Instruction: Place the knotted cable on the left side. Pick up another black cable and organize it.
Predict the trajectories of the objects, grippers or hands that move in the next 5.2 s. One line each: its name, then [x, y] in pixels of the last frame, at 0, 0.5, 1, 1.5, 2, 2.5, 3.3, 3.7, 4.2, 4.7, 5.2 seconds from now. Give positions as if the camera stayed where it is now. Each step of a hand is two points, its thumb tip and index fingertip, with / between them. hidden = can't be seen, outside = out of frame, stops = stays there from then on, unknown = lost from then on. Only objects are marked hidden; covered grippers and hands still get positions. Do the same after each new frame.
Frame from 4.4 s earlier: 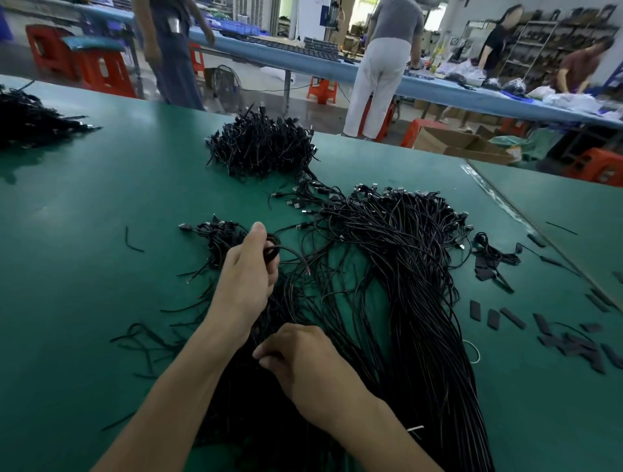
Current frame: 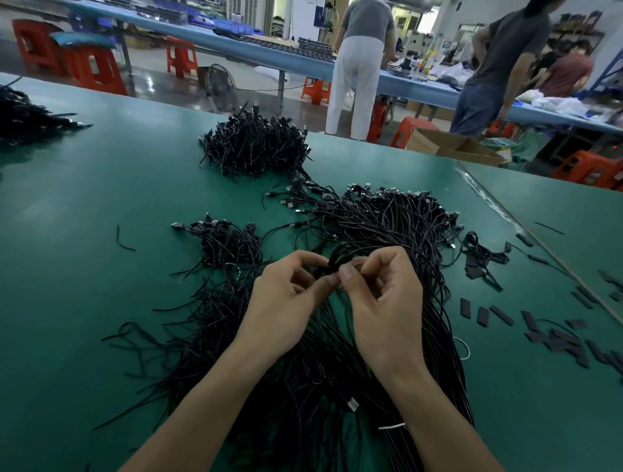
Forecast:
black USB cable: [329, 270] [333, 264] [340, 296] [348, 263] [337, 287] [343, 262] [313, 266] [345, 286] [356, 276] [330, 260] [312, 267]
right hand: [344, 265]/[359, 272] [339, 268]/[365, 275] [349, 280]/[369, 277] [356, 264]/[384, 266] [348, 276]/[377, 280] [357, 259]/[382, 268] [317, 292]/[346, 293] [363, 274]/[393, 283] [368, 264]/[392, 280] [335, 273]/[357, 289] [341, 310]/[354, 308]

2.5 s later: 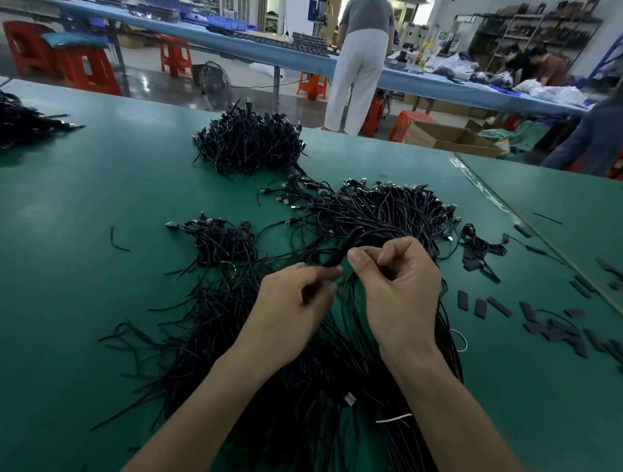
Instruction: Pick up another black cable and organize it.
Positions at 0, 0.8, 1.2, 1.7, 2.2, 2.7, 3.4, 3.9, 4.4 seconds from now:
black USB cable: [336, 257] [304, 262] [338, 281] [349, 271] [322, 255] [306, 263] [245, 230] hidden hidden
left hand: [332, 285]/[345, 268] [316, 277]/[354, 235] [354, 305]/[367, 263] [370, 303]/[368, 279] [313, 242]/[342, 287] [309, 263]/[321, 278] [245, 232]/[239, 234] [311, 292]/[329, 254] [262, 217]/[293, 231]
right hand: [350, 254]/[375, 262] [310, 288]/[338, 288] [357, 268]/[386, 277] [361, 258]/[385, 274] [328, 269]/[349, 284] [336, 306]/[348, 303] [342, 309]/[345, 326] [312, 291]/[304, 303] [329, 271]/[365, 321]

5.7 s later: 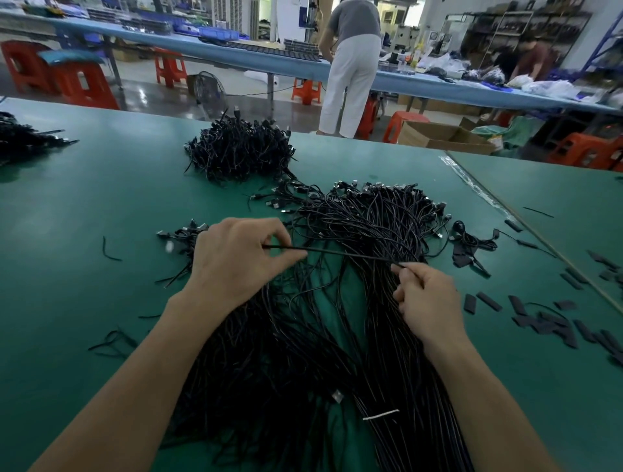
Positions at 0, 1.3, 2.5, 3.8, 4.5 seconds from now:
black USB cable: [321, 251] [295, 299] [313, 290] [305, 314] [299, 312]
left hand: [312, 249]/[287, 251] [287, 235]/[316, 242] [323, 268]/[305, 329] [329, 265]/[312, 318] [306, 260]/[345, 298]
right hand: [406, 270]/[388, 267] [300, 311]/[308, 336] [326, 271]/[333, 272] [320, 286]/[328, 291] [301, 278]/[308, 279]

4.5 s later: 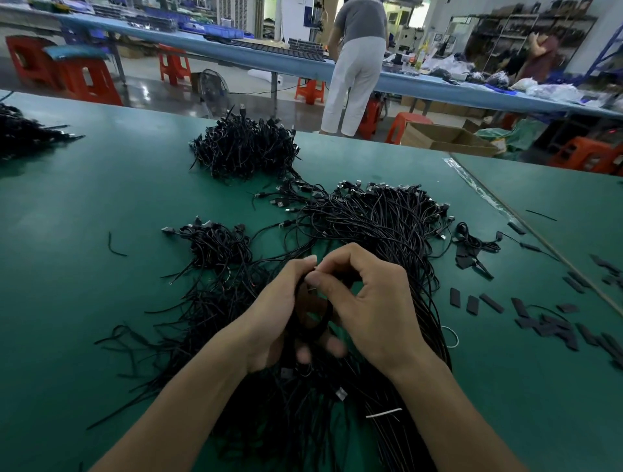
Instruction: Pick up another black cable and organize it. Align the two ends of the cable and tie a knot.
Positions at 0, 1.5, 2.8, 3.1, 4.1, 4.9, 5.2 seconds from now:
black USB cable: [306, 309] [257, 253] [301, 265] [306, 271] [299, 273] [348, 260] [299, 283]
left hand: [312, 258]/[351, 296] [240, 223]/[259, 262] [283, 231]/[317, 270] [303, 249]/[310, 296] [294, 244]/[333, 259] [315, 264]/[316, 310] [300, 255]/[312, 292]
right hand: [308, 275]/[315, 277] [286, 299]/[279, 299] [301, 283]/[295, 279] [296, 291]/[294, 292] [314, 270]/[307, 270] [306, 326]/[300, 302] [289, 304]/[299, 300]

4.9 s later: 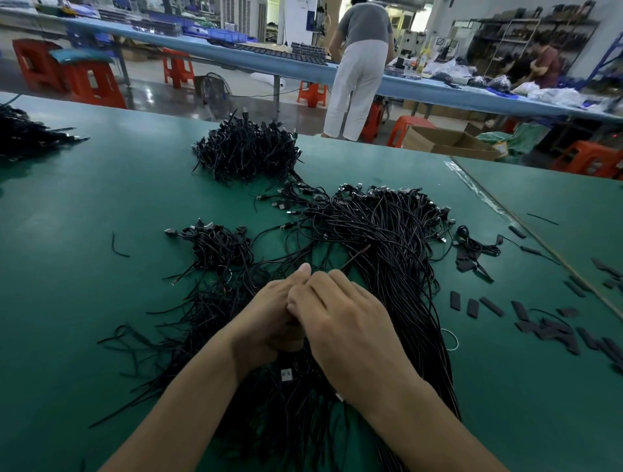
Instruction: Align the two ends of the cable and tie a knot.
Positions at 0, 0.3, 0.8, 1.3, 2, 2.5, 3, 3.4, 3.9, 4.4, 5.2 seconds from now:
black USB cable: [349, 262] [299, 284] [301, 287] [301, 287] [287, 322] [253, 395] [262, 391] [312, 327] [314, 277] [326, 273] [316, 276]
left hand: [316, 266]/[316, 311] [301, 257]/[312, 293] [302, 256]/[305, 299] [303, 256]/[294, 299] [316, 279]/[287, 320] [333, 371]/[314, 367] [333, 354]/[324, 356] [328, 317]/[341, 312] [321, 284]/[326, 271] [321, 292]/[311, 263] [312, 277]/[346, 292]
right hand: [306, 327]/[300, 303] [289, 305]/[300, 302] [293, 291]/[297, 294] [292, 299]/[297, 299] [295, 304]/[293, 310] [289, 329]/[291, 336] [303, 320]/[301, 325] [325, 297]/[317, 287] [326, 277]/[338, 272] [325, 286]/[337, 278] [327, 275]/[337, 279]

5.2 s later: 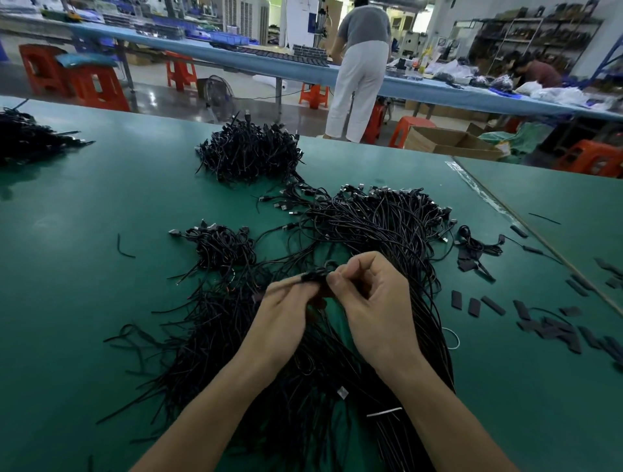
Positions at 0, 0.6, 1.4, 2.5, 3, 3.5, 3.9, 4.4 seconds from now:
black USB cable: [317, 275] [329, 303] [310, 292] [238, 235] [244, 246] hidden hidden hidden
black USB cable: hidden hidden hidden hidden [359, 294] [356, 291] [341, 269] [359, 268]
left hand: [314, 276]/[346, 291] [336, 281]/[341, 294] [292, 276]/[335, 276] [249, 233]/[235, 236] [260, 241]/[248, 235] [336, 283]/[344, 267] [293, 217]/[319, 243] [355, 260]/[341, 273]
right hand: [328, 274]/[338, 278] [332, 280]/[346, 282] [317, 294]/[333, 300] [347, 330]/[352, 314] [362, 297]/[357, 310] [320, 276]/[339, 309] [388, 284]/[411, 312] [351, 267]/[358, 305]

